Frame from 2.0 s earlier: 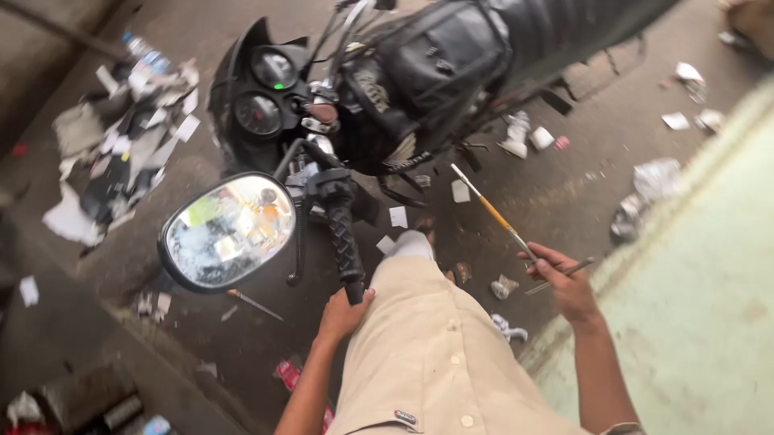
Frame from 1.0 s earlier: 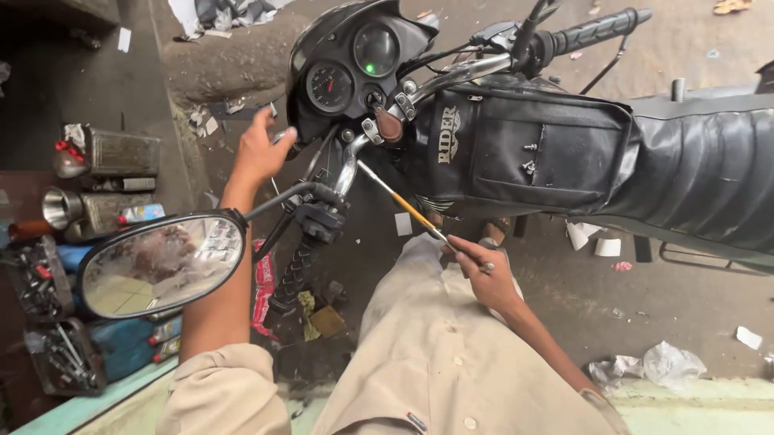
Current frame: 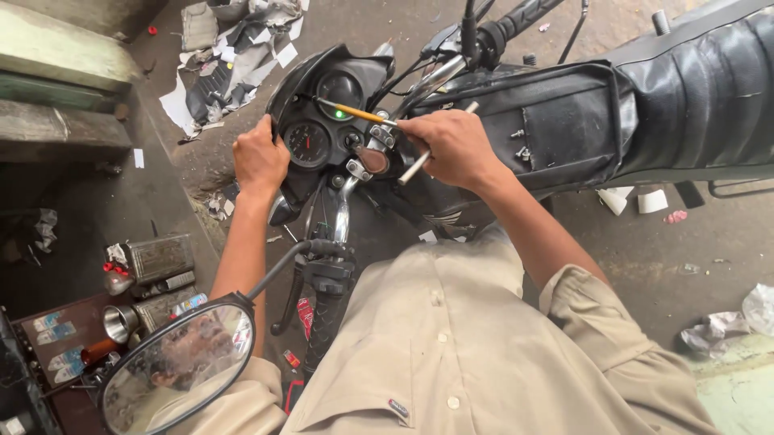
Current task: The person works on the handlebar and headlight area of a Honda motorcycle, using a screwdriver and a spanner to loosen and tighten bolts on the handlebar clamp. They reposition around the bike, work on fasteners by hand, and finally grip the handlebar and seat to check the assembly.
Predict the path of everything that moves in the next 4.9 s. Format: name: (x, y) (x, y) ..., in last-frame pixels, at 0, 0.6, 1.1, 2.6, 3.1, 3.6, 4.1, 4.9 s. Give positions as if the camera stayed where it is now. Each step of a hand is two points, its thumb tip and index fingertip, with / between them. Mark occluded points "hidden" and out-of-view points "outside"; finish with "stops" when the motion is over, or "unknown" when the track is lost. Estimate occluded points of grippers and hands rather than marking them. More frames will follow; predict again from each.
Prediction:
T-handle socket wrench with orange sleeve: (362, 115) (344, 110) (339, 106) (330, 105) (327, 107) (322, 113) (311, 113) (331, 112)
right hand: (417, 141)/(401, 125) (381, 132)/(374, 117) (415, 89)/(423, 75) (382, 74)/(395, 89) (384, 106)/(405, 80) (386, 110)/(388, 92) (398, 107)/(369, 65) (377, 106)/(399, 141)

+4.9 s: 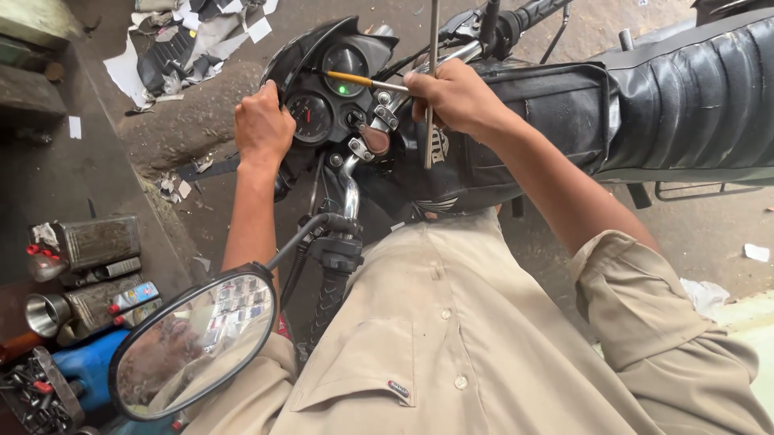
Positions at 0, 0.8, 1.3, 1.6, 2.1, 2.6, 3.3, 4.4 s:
T-handle socket wrench with orange sleeve: (356, 80) (436, 114) (433, 242) (409, 246) (380, 226) (371, 216) stops
left hand: (278, 105)/(275, 103) (285, 115)/(266, 89) (329, 230)/(329, 219) (381, 219)/(377, 207) (349, 202)/(347, 194) (339, 194)/(338, 185) (340, 198)/(341, 193) (339, 199)/(337, 192)
right hand: (405, 78)/(421, 117) (511, 154)/(491, 140) (487, 277)/(472, 260) (459, 292)/(446, 270) (428, 266)/(418, 247) (416, 259)/(406, 237) (412, 260)/(404, 237) (419, 250)/(409, 231)

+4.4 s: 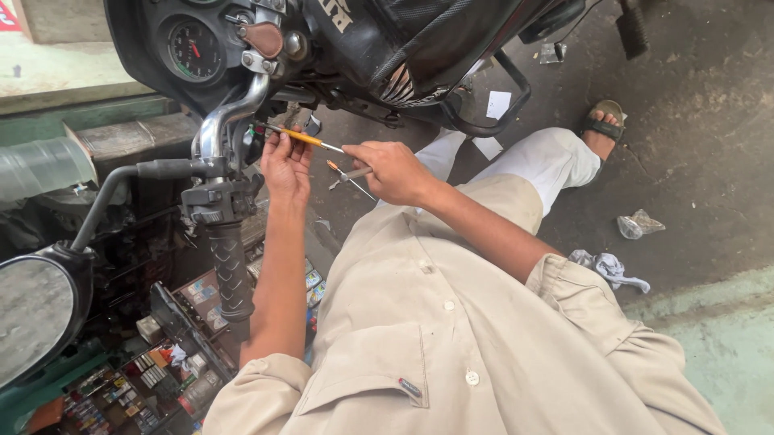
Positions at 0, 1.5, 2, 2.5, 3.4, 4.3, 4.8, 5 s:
T-handle socket wrench with orange sleeve: (308, 140) (289, 145) (281, 138) (280, 149) (291, 150) (284, 131) (293, 125) (285, 124)
left hand: (284, 135)/(282, 127) (259, 137)/(254, 122) (265, 135)/(279, 128) (267, 139)/(279, 135) (271, 131)/(280, 139) (258, 121)/(267, 129) (266, 120)/(278, 125) (261, 114)/(273, 120)
right hand: (371, 170)/(345, 149) (330, 177)/(318, 157) (301, 132)/(301, 142) (318, 162)/(337, 173) (344, 214)/(342, 194) (333, 172)/(328, 146) (352, 153)/(356, 135) (334, 135)/(348, 167)

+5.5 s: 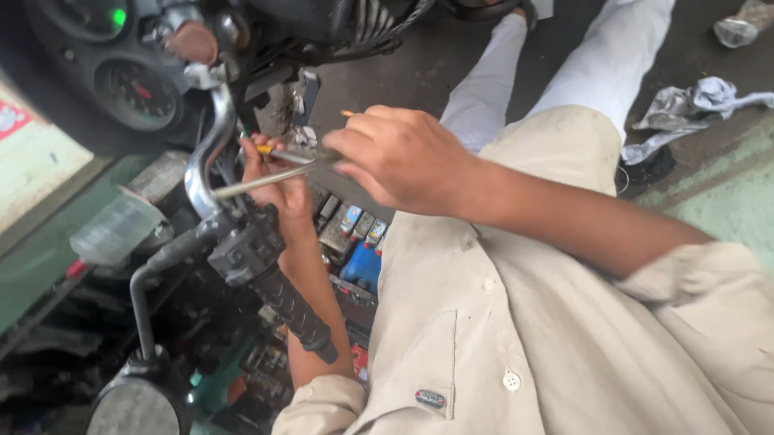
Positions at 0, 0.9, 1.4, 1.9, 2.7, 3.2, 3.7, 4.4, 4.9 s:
T-handle socket wrench with orange sleeve: (265, 150) (354, 147) (399, 154) outside hidden hidden hidden hidden hidden
left hand: (239, 144)/(251, 142) (338, 139)/(343, 140) (355, 160)/(353, 142) (280, 169)/(254, 168) (228, 134)/(169, 162) (219, 108)/(180, 157) (237, 124)/(194, 163) (248, 132)/(211, 170) (256, 138)/(219, 173)
right hand: (342, 174)/(344, 151) (408, 154)/(412, 122) (451, 160)/(425, 146) unknown

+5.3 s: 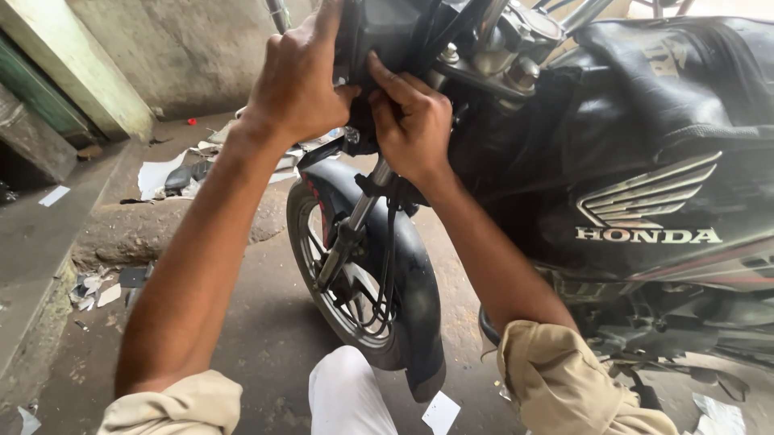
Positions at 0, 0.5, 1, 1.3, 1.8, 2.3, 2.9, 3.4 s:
left hand: (358, 87)/outside (358, 77)/(337, 1) (365, 63)/outside (365, 55)/(334, 10) (361, 61)/(301, 14) (346, 70)/(294, 34) (366, 79)/(318, 27) outside
right hand: (383, 94)/(372, 54) (384, 94)/(366, 57) (393, 99)/(373, 56) (401, 93)/(385, 70) (693, 203)/(694, 184) (721, 283)/(762, 271) (224, 431)/(185, 383) outside

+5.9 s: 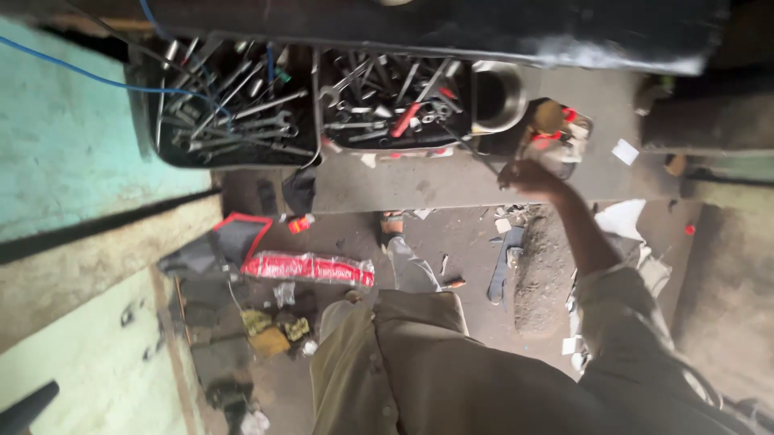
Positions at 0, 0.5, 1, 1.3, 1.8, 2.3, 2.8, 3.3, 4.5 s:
plain steel T-handle socket wrench: (476, 155) (509, 390) outside outside outside outside outside outside hidden
right hand: (501, 183)/(499, 184) (487, 434)/(478, 422) outside outside outside outside outside outside outside

